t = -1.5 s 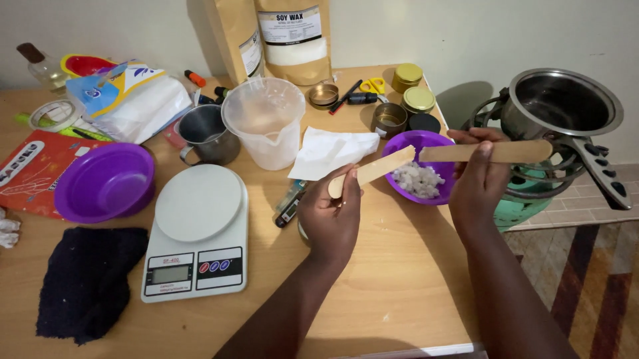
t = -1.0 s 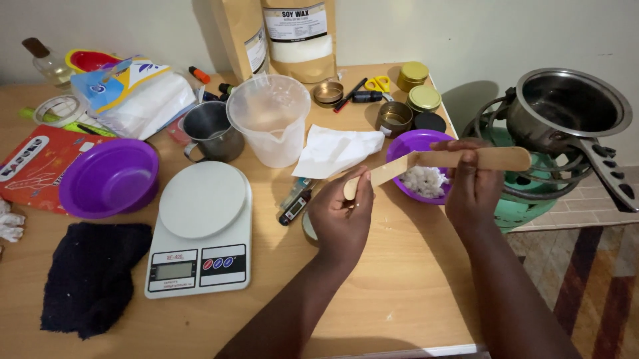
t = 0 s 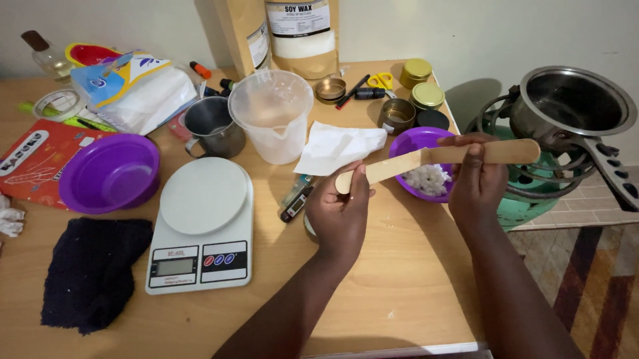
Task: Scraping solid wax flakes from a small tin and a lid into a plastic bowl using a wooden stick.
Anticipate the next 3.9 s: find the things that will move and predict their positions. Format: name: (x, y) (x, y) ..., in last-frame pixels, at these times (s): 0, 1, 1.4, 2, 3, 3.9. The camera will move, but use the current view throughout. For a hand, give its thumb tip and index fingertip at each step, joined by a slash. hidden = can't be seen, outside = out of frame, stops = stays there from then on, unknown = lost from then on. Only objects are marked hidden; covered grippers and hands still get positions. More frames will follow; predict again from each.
wooden stick with angled tip: (379, 171) (382, 172) (376, 168) (398, 162) (416, 175) (365, 154)
long wooden stick: (479, 153) (487, 156) (509, 157) (533, 152) (518, 147) (500, 159)
left hand: (363, 172)/(357, 160) (368, 173)/(363, 160) (357, 168)/(357, 163) (365, 184)/(385, 170) (406, 214)/(418, 214) (312, 157)/(313, 155)
right hand: (482, 145)/(458, 147) (489, 146)/(463, 147) (512, 147)/(490, 144) (539, 141)/(515, 138) (517, 139)/(493, 134) (557, 142)/(563, 149)

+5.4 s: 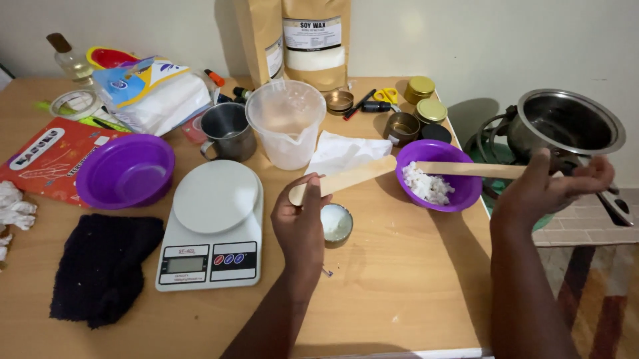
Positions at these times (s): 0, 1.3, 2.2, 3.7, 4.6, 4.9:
wooden stick with angled tip: (343, 179) (433, 173) (399, 205) (404, 192) (404, 187) (404, 186)
small tin of wax: (333, 225) (349, 223) (351, 223) (354, 227) stops
left hand: (313, 181)/(316, 176) (357, 257)/(349, 197) (362, 248)/(348, 210) (360, 250)/(351, 212) stops
right hand: (547, 158)/(601, 163) (451, 156)/(449, 147) (402, 190)/(399, 212) (420, 167)/(407, 193) (425, 158)/(403, 184) (425, 155)/(404, 182)

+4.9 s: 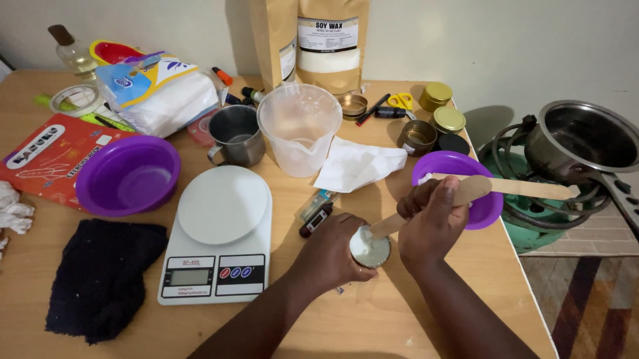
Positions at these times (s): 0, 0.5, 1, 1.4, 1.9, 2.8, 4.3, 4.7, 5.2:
wooden stick with angled tip: (429, 208) (427, 207) (427, 207) (424, 203) (421, 203) (412, 202) (430, 204) (442, 215) (438, 218)
left hand: (376, 275)/(367, 228) (375, 277)/(369, 226) (375, 277)/(369, 225) (373, 278)/(372, 228) (375, 284)/(374, 229) (369, 286)/(377, 233) (364, 280)/(378, 220) (381, 280)/(370, 227) (381, 275)/(362, 232)
right hand: (454, 177)/(429, 204) (453, 172)/(429, 197) (451, 169)/(430, 195) (449, 166)/(433, 189) (445, 163)/(429, 191) (434, 161)/(422, 191) (455, 166)/(440, 198) (466, 184)/(439, 211) (460, 189)/(433, 211)

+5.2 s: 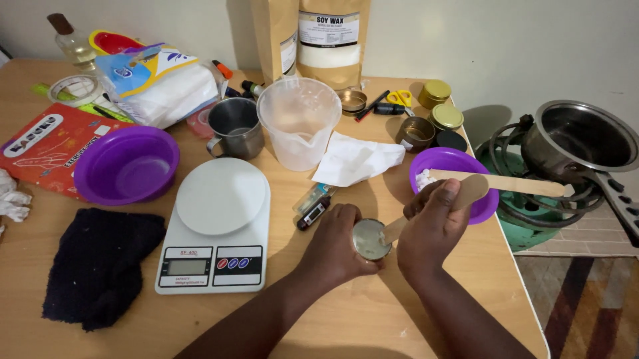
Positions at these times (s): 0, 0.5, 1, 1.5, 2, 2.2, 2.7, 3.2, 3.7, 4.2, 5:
wooden stick with angled tip: (434, 210) (429, 205) (427, 202) (423, 198) (421, 196) (416, 194) (427, 202) (437, 210) (436, 209) stops
left hand: (378, 267)/(359, 225) (379, 268)/(362, 223) (380, 273)/(370, 224) (373, 278)/(374, 225) (373, 283)/(378, 226) (364, 280)/(376, 215) (379, 302)/(375, 214) (381, 271)/(361, 228) (388, 267)/(363, 225) (382, 277)/(376, 230) (381, 278)/(378, 223)
right hand: (456, 182)/(430, 204) (451, 174)/(428, 193) (451, 168)/(432, 190) (450, 164)/(432, 181) (446, 160)/(427, 179) (441, 159)/(423, 178) (451, 167)/(429, 187) (458, 178)/(435, 199) (455, 181)/(435, 189) (456, 176)/(433, 181) (450, 178)/(429, 187)

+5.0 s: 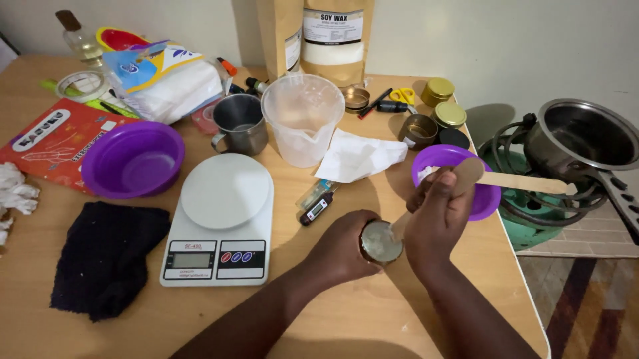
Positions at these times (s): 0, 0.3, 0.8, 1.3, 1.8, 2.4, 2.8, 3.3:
wooden stick with angled tip: (435, 201) (440, 200) (433, 197) (417, 191) (420, 196) (432, 200) (433, 198) (418, 191)
left hand: (384, 272)/(381, 219) (385, 268)/(378, 221) (382, 272)/(384, 223) (374, 285)/(385, 238) (369, 283)/(386, 219) (380, 273)/(372, 227) (382, 268)/(376, 225) (377, 270)/(378, 224)
right hand: (453, 172)/(432, 182) (458, 175)/(438, 179) (452, 170)/(431, 176) (433, 161)/(414, 170) (438, 167)/(416, 178) (440, 178)/(429, 175) (442, 177)/(432, 170) (431, 165)/(414, 163)

